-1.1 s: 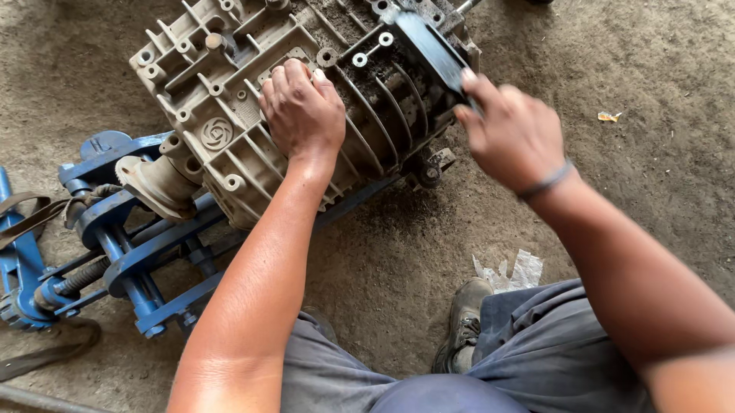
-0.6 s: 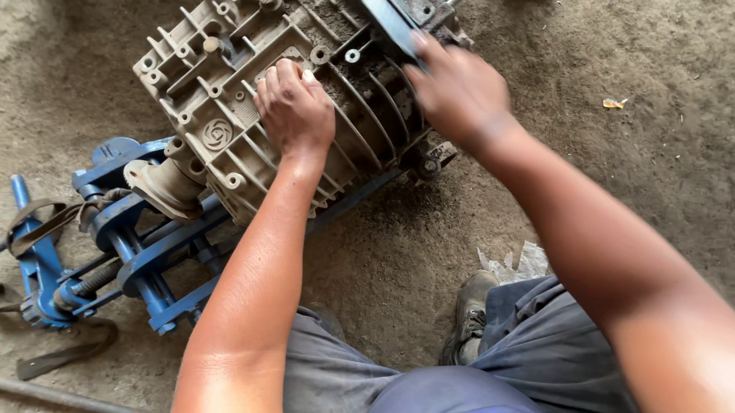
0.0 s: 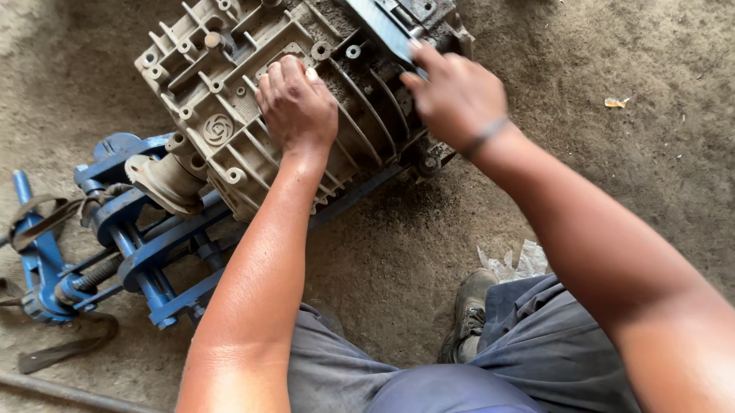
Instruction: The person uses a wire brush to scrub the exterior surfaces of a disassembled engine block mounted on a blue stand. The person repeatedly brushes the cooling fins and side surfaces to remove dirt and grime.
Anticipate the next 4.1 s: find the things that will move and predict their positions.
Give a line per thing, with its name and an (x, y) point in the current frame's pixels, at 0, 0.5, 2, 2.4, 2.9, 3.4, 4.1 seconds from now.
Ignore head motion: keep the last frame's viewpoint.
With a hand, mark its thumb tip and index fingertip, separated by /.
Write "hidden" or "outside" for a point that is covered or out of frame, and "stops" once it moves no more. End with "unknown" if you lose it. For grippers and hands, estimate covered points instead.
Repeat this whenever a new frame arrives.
black wire brush: (388, 32) (447, 53) (407, 95) (421, 123) (411, 101) (415, 115) (432, 152)
right hand: (415, 77)/(421, 55) (472, 93)/(477, 71) (433, 143)/(437, 118) (445, 163)/(452, 136) (435, 148)/(436, 126) (441, 155)/(444, 133) (445, 190)/(454, 166)

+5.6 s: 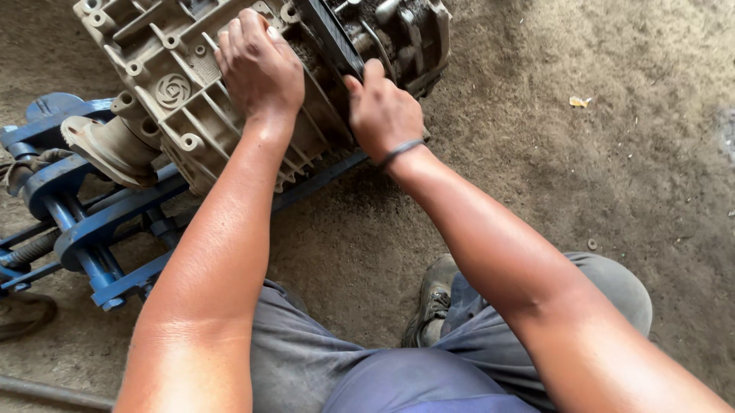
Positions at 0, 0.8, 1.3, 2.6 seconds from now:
black wire brush: (335, 40) (376, 98) (363, 66) (398, 149)
right hand: (353, 81)/(373, 84) (387, 140)/(407, 135) (362, 120)/(385, 119) (410, 175)/(419, 177)

